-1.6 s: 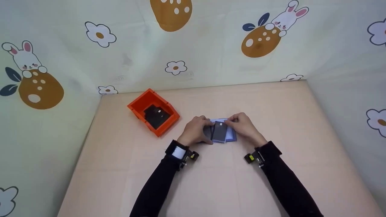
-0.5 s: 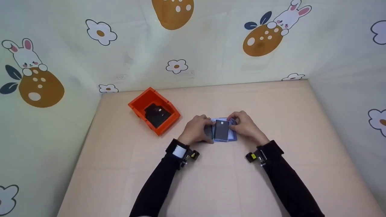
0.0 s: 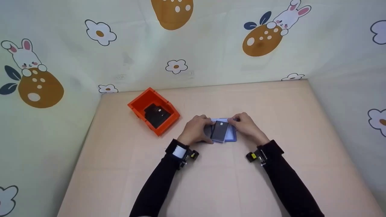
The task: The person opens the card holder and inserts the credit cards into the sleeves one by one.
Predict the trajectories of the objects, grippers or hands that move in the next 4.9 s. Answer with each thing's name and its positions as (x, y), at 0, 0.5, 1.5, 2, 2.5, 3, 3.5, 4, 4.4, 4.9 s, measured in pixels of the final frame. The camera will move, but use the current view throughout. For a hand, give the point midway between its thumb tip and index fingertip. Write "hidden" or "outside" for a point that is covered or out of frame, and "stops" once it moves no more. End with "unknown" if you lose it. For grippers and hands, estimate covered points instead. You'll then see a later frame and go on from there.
black credit card: (220, 131) (209, 128) (205, 131) stops
black credit card: hidden hidden hidden hidden hidden hidden hidden (160, 109) (158, 102) (167, 105)
left hand: (212, 135) (210, 128) (205, 135) (204, 134) (156, 106) (157, 119) (156, 119) (158, 112) (156, 101) (167, 102)
right hand: (226, 124) (216, 123) (223, 132) stops

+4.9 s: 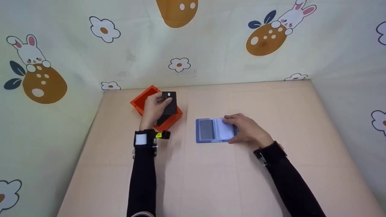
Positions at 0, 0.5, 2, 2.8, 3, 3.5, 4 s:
black credit card: (169, 103) (203, 114) (220, 120) (241, 109) (240, 109) (237, 105) (239, 105)
left hand: (170, 100) (202, 112) (220, 119) (208, 131) stops
right hand: (224, 133) (224, 133) (221, 116) (241, 105) (240, 104) (235, 105) (239, 101)

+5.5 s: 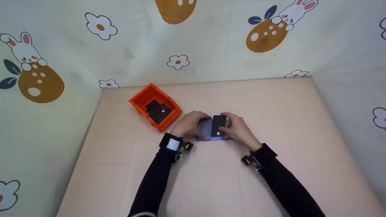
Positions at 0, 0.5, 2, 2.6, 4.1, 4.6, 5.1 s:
black credit card: (219, 126) (219, 126) (213, 127) (206, 127) stops
right hand: (218, 123) (219, 124) (215, 127) (209, 133) (225, 129) stops

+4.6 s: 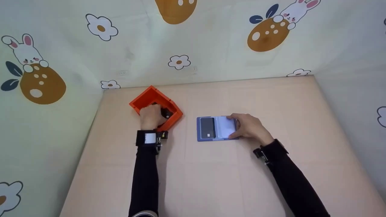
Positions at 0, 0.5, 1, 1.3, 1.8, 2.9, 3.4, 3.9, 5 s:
black credit card: hidden hidden (164, 105) (160, 94) (183, 101) (192, 108) (192, 110) (201, 113) (217, 127)
left hand: (160, 118) (160, 114) (164, 108) (162, 97) (183, 102) (190, 104) (191, 107) (198, 113) (214, 123)

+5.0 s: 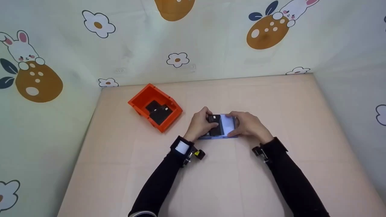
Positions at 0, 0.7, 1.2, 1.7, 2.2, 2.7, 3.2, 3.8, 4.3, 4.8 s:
black credit card: (215, 125) (219, 125) (225, 126) (225, 125) (221, 127) (221, 127) (210, 126) stops
left hand: (213, 121) (213, 126) (216, 125) (217, 126) (212, 126) (213, 127) (211, 125) (208, 130) (157, 100) (160, 112)
right hand: (225, 127) (225, 127) (224, 127) (225, 126) (224, 126) (225, 123) (213, 129) (223, 127) stops

